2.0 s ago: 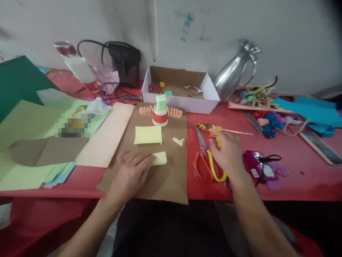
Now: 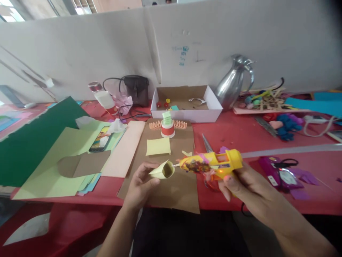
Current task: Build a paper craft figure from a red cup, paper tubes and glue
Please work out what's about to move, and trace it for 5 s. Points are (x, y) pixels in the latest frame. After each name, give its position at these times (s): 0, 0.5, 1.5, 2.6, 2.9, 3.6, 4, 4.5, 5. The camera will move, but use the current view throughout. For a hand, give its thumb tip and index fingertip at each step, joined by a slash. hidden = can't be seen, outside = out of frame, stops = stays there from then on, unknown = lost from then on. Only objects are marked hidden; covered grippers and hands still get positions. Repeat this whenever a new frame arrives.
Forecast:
yellow paper tube: (162, 171) (164, 171) (162, 169) (163, 169) (166, 168) (172, 176) (176, 189) (174, 203) (170, 195)
yellow hot glue gun: (216, 163) (207, 166) (216, 151) (225, 139) stops
left hand: (160, 179)/(157, 168) (161, 179)/(158, 169) (159, 178)/(155, 167) (162, 175)/(161, 164) (162, 176)/(161, 165) (172, 182)/(173, 171) (178, 194)/(179, 179) (180, 209)/(180, 196) (178, 198)/(177, 185)
right hand: (223, 176)/(223, 185) (208, 179)/(203, 171) (219, 158)/(214, 158) (173, 173)/(168, 161) (169, 176)/(170, 161) (174, 183)/(178, 171) (183, 189)/(187, 187) (185, 198)/(186, 194) (201, 189)/(229, 171)

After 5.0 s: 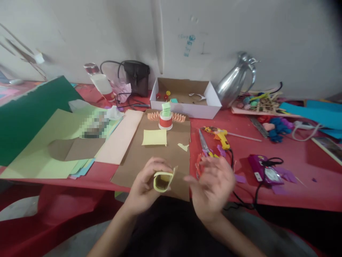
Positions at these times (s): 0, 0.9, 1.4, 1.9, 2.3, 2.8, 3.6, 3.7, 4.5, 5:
yellow paper tube: (163, 181) (173, 177) (149, 163) (145, 164) (145, 164) (145, 164) (175, 161) (178, 160) (177, 167) (178, 171)
yellow paper rectangle: (155, 138) (155, 138) (155, 138) (167, 149) (148, 138) (145, 136) stops
left hand: (170, 185)/(170, 173) (172, 177)/(171, 156) (139, 163)/(149, 157) (166, 144)/(169, 146) (138, 134)/(138, 143) (144, 169)/(149, 147) (174, 170)/(171, 155) (171, 168)/(169, 161) (170, 162)/(171, 165) (173, 169)/(172, 171)
right hand: (193, 177)/(221, 162) (179, 186)/(203, 156) (166, 149)/(163, 146) (167, 149)/(162, 148) (184, 148)/(184, 157) (178, 161)/(181, 166) (176, 166)/(175, 156) (177, 167)/(178, 154) (180, 160)/(176, 159) (182, 171)/(178, 161)

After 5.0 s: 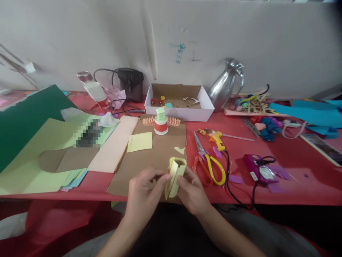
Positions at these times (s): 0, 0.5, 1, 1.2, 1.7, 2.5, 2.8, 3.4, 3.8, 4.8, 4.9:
yellow paper tube: (175, 177) (174, 175) (180, 170) (179, 169) (167, 165) (165, 157) (183, 165) (165, 159) (153, 172) (167, 157) (167, 156)
red and yellow scissors: (206, 159) (206, 159) (206, 159) (206, 159) (206, 159) (206, 159) (206, 159) (205, 154) (204, 157) (194, 181) (194, 179)
thin torn yellow paper scrap: (180, 150) (180, 150) (180, 150) (180, 150) (180, 150) (180, 150) (180, 150) (180, 150) (180, 150) (179, 195) (170, 186)
left hand: (170, 175)/(169, 177) (172, 178)/(173, 167) (169, 181)/(173, 166) (168, 179)/(174, 166) (167, 169)/(166, 158) (154, 160)/(155, 153) (170, 165)/(170, 158) (158, 164)/(156, 158) (149, 172)/(143, 164) (157, 165)/(153, 157) (157, 164)/(153, 155)
right hand: (178, 177)/(175, 166) (175, 181)/(173, 159) (176, 177)/(173, 157) (174, 176)/(175, 155) (173, 171)/(172, 155) (176, 171)/(181, 156) (178, 166)/(177, 154) (198, 163)/(201, 168) (208, 169)/(209, 157) (185, 209)/(189, 168) (184, 201)/(187, 167)

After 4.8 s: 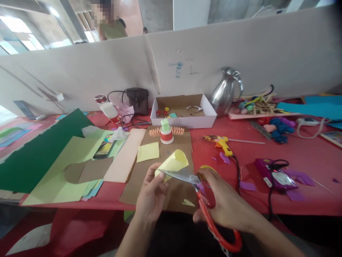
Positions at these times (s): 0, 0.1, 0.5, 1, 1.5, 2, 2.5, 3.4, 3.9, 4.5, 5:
yellow paper tube: (172, 164) (172, 163) (167, 162) (161, 167) (160, 163) (191, 151) (191, 161) (171, 179) (173, 177) (173, 176) (166, 176)
red and yellow scissors: (199, 187) (199, 185) (196, 183) (199, 174) (205, 163) stops
thin torn yellow paper scrap: (188, 203) (178, 193) (173, 190) (167, 186) (166, 176) hidden hidden (148, 154) stops
left hand: (163, 173)/(160, 165) (164, 171)/(160, 163) (162, 166)/(160, 161) (159, 167)/(157, 163) (161, 166)/(155, 154) (166, 177)/(169, 176) (171, 165)/(174, 162) (175, 184)/(172, 171) (175, 179)/(171, 166) (176, 180)/(171, 165) (173, 176)/(167, 169)
right hand: (193, 216)/(195, 175) (192, 208)/(193, 174) (194, 191)/(188, 175) (196, 179)/(197, 169) (193, 165)/(192, 170) (197, 150)/(196, 148) (197, 159)/(194, 157) (181, 181)/(182, 182) (181, 177)/(180, 175) (182, 175)/(179, 174) (187, 173)/(190, 174)

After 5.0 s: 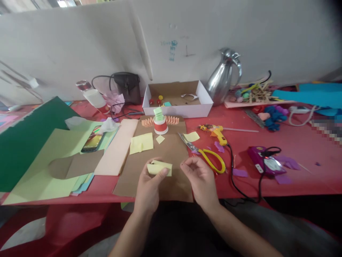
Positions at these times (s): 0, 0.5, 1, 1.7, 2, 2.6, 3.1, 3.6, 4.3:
yellow paper tube: (160, 168) (163, 165) (170, 166) (171, 168) (172, 169) (171, 170) (160, 162) (158, 157) (168, 162)
yellow hot glue gun: (216, 132) (216, 132) (216, 132) (216, 132) (216, 132) (216, 132) (215, 131) (219, 125) (191, 148)
left hand: (167, 168)/(160, 161) (161, 160)/(162, 158) (171, 165)/(172, 161) (169, 164)/(169, 159) (169, 167)/(170, 163) (167, 166)/(168, 163) (159, 159)/(158, 157) (157, 157)/(153, 154) (166, 164)/(160, 157)
right hand: (182, 165)/(184, 166) (188, 158)/(190, 173) (174, 163)/(174, 168) (176, 162)/(180, 169) (176, 165)/(174, 162) (176, 164)/(177, 166) (215, 138)/(216, 137) (223, 128)/(223, 128) (178, 155)/(179, 149)

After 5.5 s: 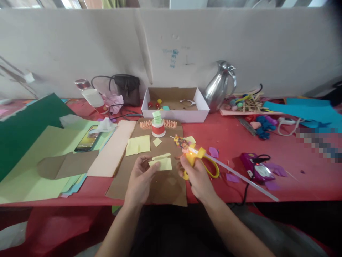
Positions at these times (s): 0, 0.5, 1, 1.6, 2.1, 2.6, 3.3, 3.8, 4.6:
yellow paper tube: (161, 163) (157, 161) (156, 160) (155, 160) (155, 158) (154, 161) (157, 167) (166, 168) (174, 174)
yellow hot glue gun: (191, 153) (184, 172) (179, 157) (178, 156) (183, 157) (205, 139) (210, 141) stops
left hand: (159, 162)/(151, 158) (157, 164)/(147, 157) (157, 165)/(146, 157) (156, 166)/(144, 157) (156, 164)/(144, 156) (151, 163)/(149, 155) (153, 165)/(152, 161) (159, 166)/(158, 164) (169, 183)/(170, 171)
right hand: (181, 156)/(180, 158) (179, 181)/(175, 174) (176, 162)/(184, 173) (174, 161)/(181, 172) (176, 164)/(180, 174) (200, 138)/(201, 145) (179, 165)/(178, 148) (165, 180)/(165, 164) (168, 187)/(177, 169)

